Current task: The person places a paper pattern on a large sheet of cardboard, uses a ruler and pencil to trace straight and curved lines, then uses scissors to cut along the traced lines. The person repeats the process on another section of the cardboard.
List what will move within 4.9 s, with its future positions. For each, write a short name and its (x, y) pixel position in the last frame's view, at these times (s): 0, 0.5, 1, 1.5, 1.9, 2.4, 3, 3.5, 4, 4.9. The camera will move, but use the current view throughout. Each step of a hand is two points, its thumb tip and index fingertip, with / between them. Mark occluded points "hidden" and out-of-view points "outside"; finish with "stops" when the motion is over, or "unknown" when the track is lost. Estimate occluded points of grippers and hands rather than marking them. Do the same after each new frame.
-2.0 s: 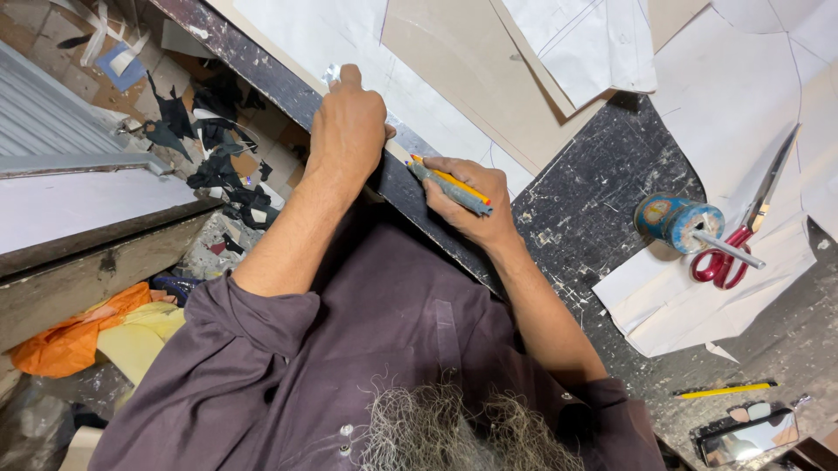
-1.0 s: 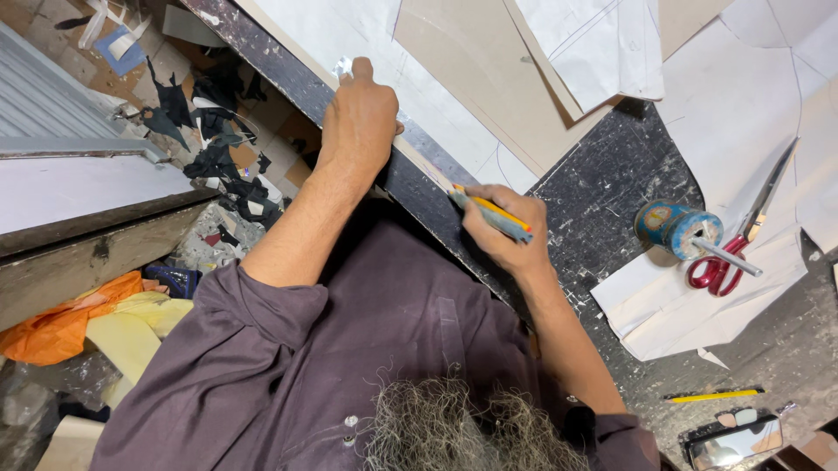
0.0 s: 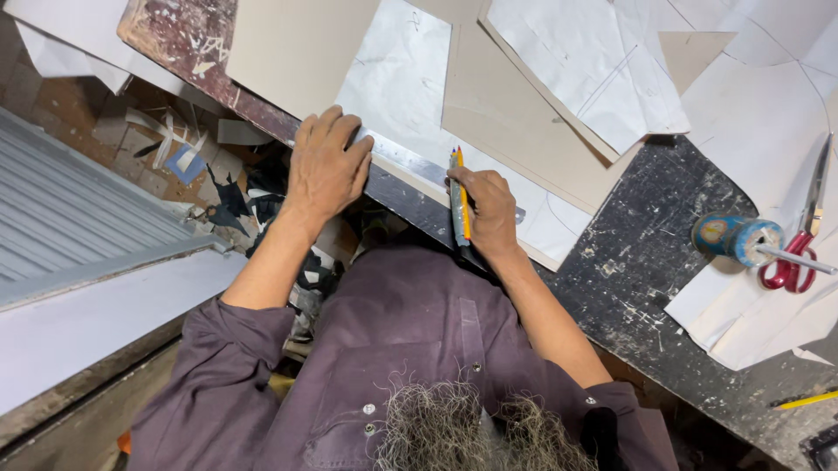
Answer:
steel ruler: (419, 166) (395, 156) (410, 170) (410, 171) (409, 170) (411, 172) (427, 182) stops
yellow pencil and taped pen bunch: (460, 196) (471, 207) (506, 236) (506, 235) (509, 236) (507, 236) (506, 235) (378, 188) (356, 161) (406, 194)
left hand: (366, 157)/(367, 139) (339, 130)/(341, 122) (334, 135)/(340, 124) (336, 132)/(341, 124) (329, 127)/(339, 121) (328, 130)/(338, 124) (366, 137)/(406, 173) (381, 155)/(391, 168) stops
right hand: (453, 192)/(453, 172) (447, 197)/(469, 182) (483, 221)/(513, 210) (481, 219)/(510, 209) (482, 218)/(513, 208) (483, 220)/(510, 211) (481, 221)/(509, 211) (353, 174)/(359, 157) (326, 150)/(325, 136) (380, 183)/(381, 171)

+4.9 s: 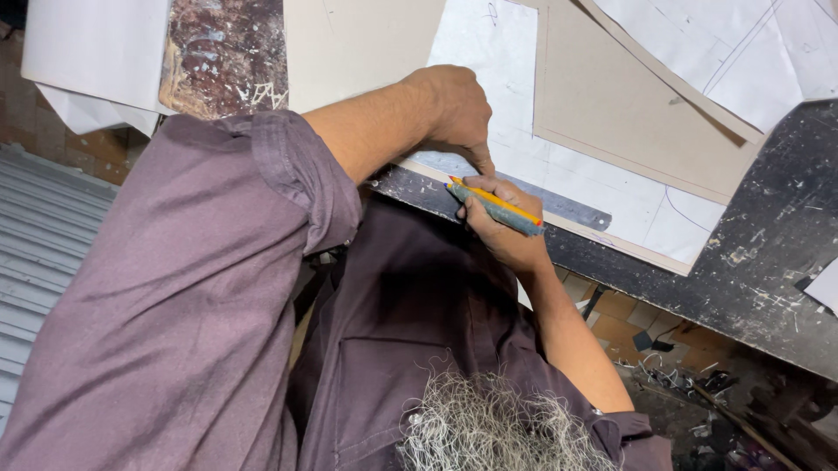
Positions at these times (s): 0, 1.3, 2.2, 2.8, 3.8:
steel ruler: (511, 184) (535, 202) (809, 144) (808, 173) (826, 150)
yellow pencil and taped pen bunch: (498, 207) (599, 227) (756, 260) (791, 265) (767, 248)
large beige cardboard sheet: (576, 72) (576, 72) (576, 72) outside outside
L-shaped white paper pattern: (517, 144) (517, 144) (517, 144) (499, 127) (524, 137)
left hand: (460, 167)/(475, 177) (452, 135)/(510, 133) (498, 243)/(483, 243) (374, 102)/(346, 97) (412, 144)/(405, 110)
right hand: (468, 200)/(463, 184) (578, 227)/(587, 200) (747, 269)/(762, 239) (759, 271)/(807, 237) (750, 248)/(813, 228)

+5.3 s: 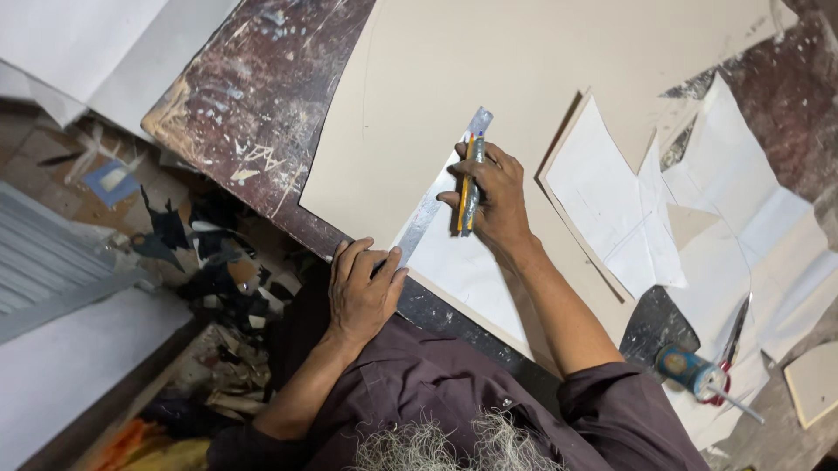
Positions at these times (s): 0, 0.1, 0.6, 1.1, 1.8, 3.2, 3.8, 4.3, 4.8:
steel ruler: (436, 196) (436, 197) (443, 194) (444, 195) (445, 190) (457, 170) (440, 200) (459, 166) (461, 163)
yellow pencil and taped pen bunch: (469, 184) (474, 183) (484, 185) (487, 184) (486, 181) (419, 211) (498, 117) (446, 211) (424, 222)
left hand: (405, 276)/(398, 253) (404, 273)/(396, 252) (402, 270)/(397, 256) (401, 269)/(397, 258) (401, 268)/(398, 257) (485, 295)/(460, 251) stops
right hand: (434, 199)/(454, 166) (434, 198)/(457, 164) (438, 199)/(466, 166) (437, 199)/(467, 169) (436, 199)/(465, 167) (396, 240)/(414, 212) (467, 140)/(471, 129) (421, 234)/(413, 220) (410, 246)/(395, 227)

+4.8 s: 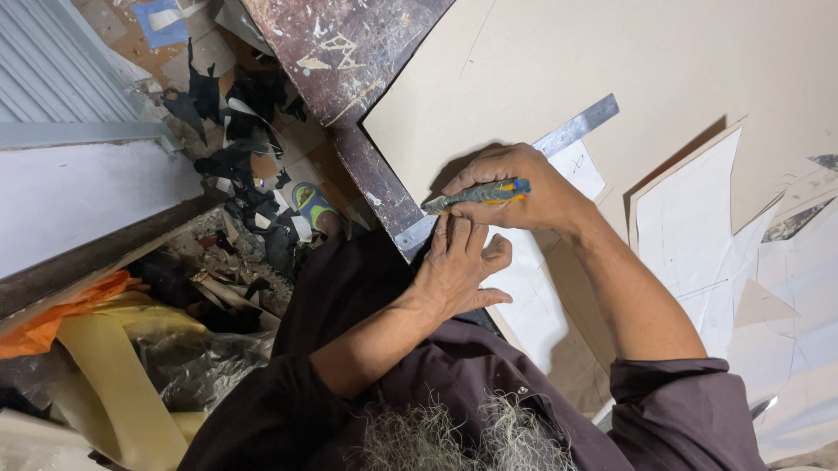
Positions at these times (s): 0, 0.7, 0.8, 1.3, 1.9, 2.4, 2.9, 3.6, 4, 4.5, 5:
steel ruler: (540, 145) (496, 171) (508, 157) (457, 144) (492, 385) (599, 444) (583, 435) stops
yellow pencil and taped pen bunch: (479, 195) (662, 117) (665, 178) (469, 356) outside outside stops
red-handled scissors: (762, 407) (762, 407) (762, 407) (762, 407) (762, 407) (711, 432) (709, 449) (524, 425) (509, 407) (512, 403) (502, 389)
large beige cardboard sheet: (642, 85) (642, 85) (642, 85) (642, 85) (642, 85) (642, 85) (642, 85) (537, 234) (542, 254) (545, 253) (548, 250)
L-shaped white paper pattern: (530, 275) (530, 275) (530, 275) (530, 275) (530, 275) (530, 275) (530, 275) (501, 293) (510, 311) stops
left hand: (508, 297)/(500, 236) (497, 279)/(492, 228) (465, 259)/(475, 223) (373, 231)/(410, 198) (421, 390)/(464, 401) (564, 470)/outside (497, 338)/(539, 331) (489, 247)/(499, 198) (487, 257)/(492, 206) (491, 250)/(485, 204) (495, 253)/(492, 207)
right hand: (461, 217)/(452, 190) (641, 130)/(654, 103) (650, 184)/(669, 153) (468, 376)/(494, 355) outside (679, 451)/(702, 456) outside/(686, 469) (525, 468)/(539, 469) (507, 446)/(514, 448) (509, 444)/(536, 454) (500, 426)/(525, 440)

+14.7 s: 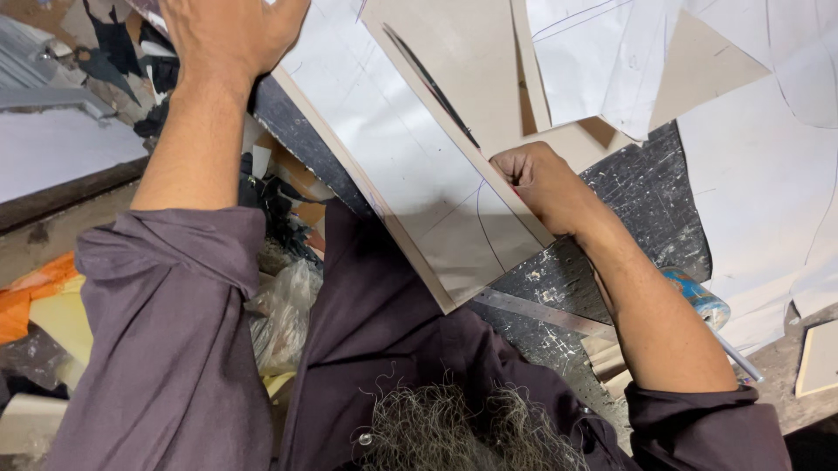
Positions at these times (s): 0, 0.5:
red-handled scissors: (452, 111) (438, 93)
right hand: (486, 192)/(485, 198) (473, 175)/(475, 186)

